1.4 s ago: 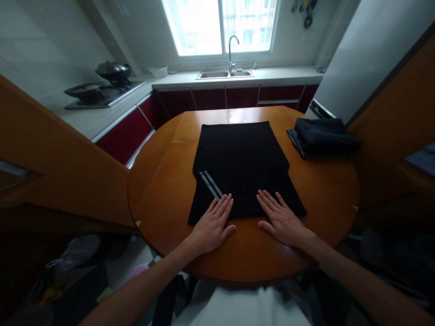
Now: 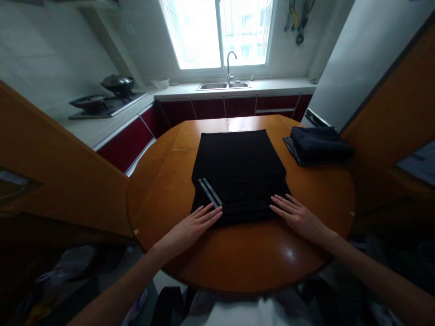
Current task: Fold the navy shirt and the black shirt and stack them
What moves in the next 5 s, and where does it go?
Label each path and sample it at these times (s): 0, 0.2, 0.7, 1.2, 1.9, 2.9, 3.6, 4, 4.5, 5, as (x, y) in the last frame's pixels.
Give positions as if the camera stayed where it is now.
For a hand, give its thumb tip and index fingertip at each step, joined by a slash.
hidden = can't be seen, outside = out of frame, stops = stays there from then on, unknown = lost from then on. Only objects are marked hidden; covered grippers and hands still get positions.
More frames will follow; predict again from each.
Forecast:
black shirt with grey stripes: (241, 175) (241, 175) (240, 178) (240, 189) (237, 173) (236, 171) (237, 169) (237, 169) (236, 169) (237, 188)
left hand: (201, 224)/(223, 215) (196, 228)/(215, 223) (196, 229)/(206, 226) (188, 241)/(198, 237) (203, 176)/(199, 182) (203, 165)/(203, 166) (236, 180)/(238, 167) (205, 179)/(205, 169) (193, 200)/(203, 196) (188, 195)/(192, 191)
right hand: (288, 214)/(270, 206) (297, 218)/(281, 213) (301, 219)/(288, 217) (308, 231)/(296, 230) (271, 168)/(275, 171) (268, 160)/(269, 163) (238, 176)/(237, 164) (270, 170)/(271, 162) (282, 192)/(274, 188) (284, 190)/(280, 191)

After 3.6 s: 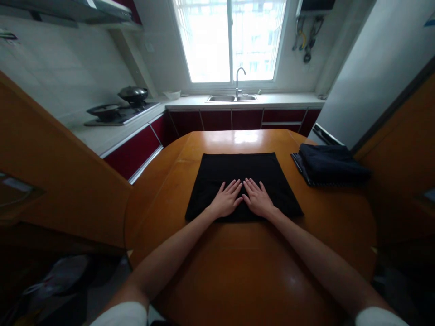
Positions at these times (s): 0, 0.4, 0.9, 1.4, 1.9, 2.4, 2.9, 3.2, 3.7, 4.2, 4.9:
black shirt with grey stripes: (242, 185) (242, 185) (242, 188) (243, 210) stops
left hand: (242, 198)/(244, 184) (209, 195)/(210, 184) (195, 220)/(205, 215) (190, 215)/(194, 210) (207, 200)/(203, 202) (207, 195)/(203, 198) (218, 198)/(221, 189) (244, 222)/(247, 203) (212, 211)/(213, 195) (192, 217)/(191, 200) (201, 168)/(199, 166)
right hand: (244, 194)/(243, 180) (278, 189)/(279, 179) (292, 216)/(283, 211) (294, 215)/(290, 216) (280, 198)/(281, 200) (281, 192)/(282, 195) (274, 191)/(271, 186) (248, 214)/(247, 197) (283, 212)/(288, 197) (299, 220)/(298, 204) (279, 166)/(282, 169)

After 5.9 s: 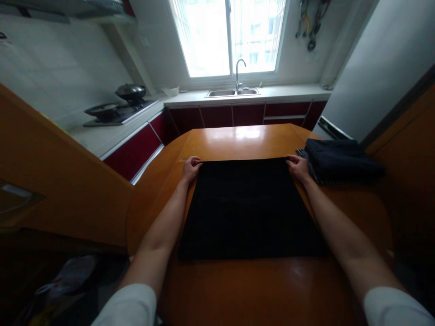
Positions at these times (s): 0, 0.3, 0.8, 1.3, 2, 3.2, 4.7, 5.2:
black shirt with grey stripes: (248, 207) (249, 207) (251, 224) (253, 231) (252, 229) (251, 227) (250, 231) (250, 231)
left hand: (202, 163)/(200, 160) (200, 166)/(199, 165) (184, 189)/(182, 188) (173, 250)/(180, 247) (175, 259)/(180, 257) (186, 257)/(191, 255) (251, 218)/(253, 202) (208, 213)/(205, 198)
right hand: (286, 160)/(286, 157) (288, 163)/(289, 163) (313, 197)/(312, 196) (335, 249)/(331, 248) (331, 256)/(328, 254) (322, 254)/(317, 256) (252, 213)/(250, 197) (284, 209)/(290, 194)

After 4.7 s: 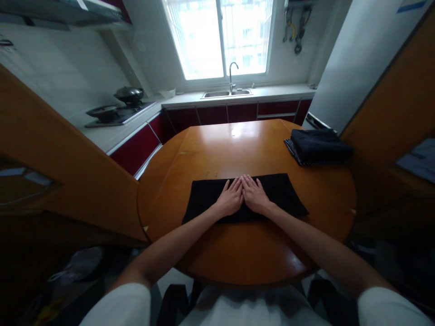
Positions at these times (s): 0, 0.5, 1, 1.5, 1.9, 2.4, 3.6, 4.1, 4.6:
black shirt with grey stripes: (243, 198) (243, 198) (243, 198) (243, 198) (243, 198) (240, 196) (233, 198) (213, 199) (211, 203)
left hand: (244, 193)/(246, 181) (208, 193)/(204, 181) (236, 189)/(235, 177) (245, 194)/(247, 181) (251, 200)/(251, 185) (262, 225)/(270, 208) (246, 193)/(248, 175) (201, 195)/(201, 177) (195, 207)/(195, 186)
right hand: (245, 188)/(243, 177) (272, 186)/(278, 175) (252, 185)/(254, 173) (251, 187)/(255, 176) (286, 183)/(291, 176) (283, 187)/(283, 186) (259, 167)/(255, 166) (227, 174)/(228, 178) (224, 177)/(225, 180)

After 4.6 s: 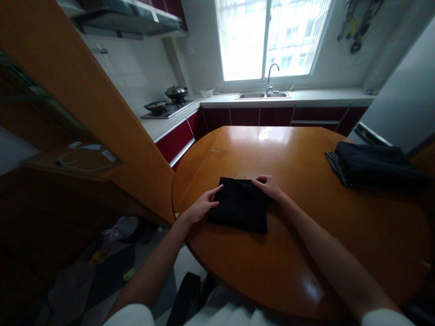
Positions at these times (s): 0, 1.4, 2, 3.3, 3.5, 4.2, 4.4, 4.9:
black shirt with grey stripes: (239, 205) (242, 204) (242, 204) (241, 204) (242, 204) (306, 196) (348, 187) outside
left hand: (223, 205)/(224, 184) (241, 197)/(246, 185) (217, 187)/(218, 179) (223, 193)/(222, 183) (225, 192)/(223, 181) (276, 180)/(276, 176) (308, 174)/(303, 171) (399, 142)/(382, 143)
right hand: (253, 181)/(253, 184) (256, 190)/(256, 178) (265, 199)/(268, 187) (258, 188)/(259, 189) (260, 186)/(260, 184) (330, 190)/(336, 180) (382, 196)/(395, 188) outside

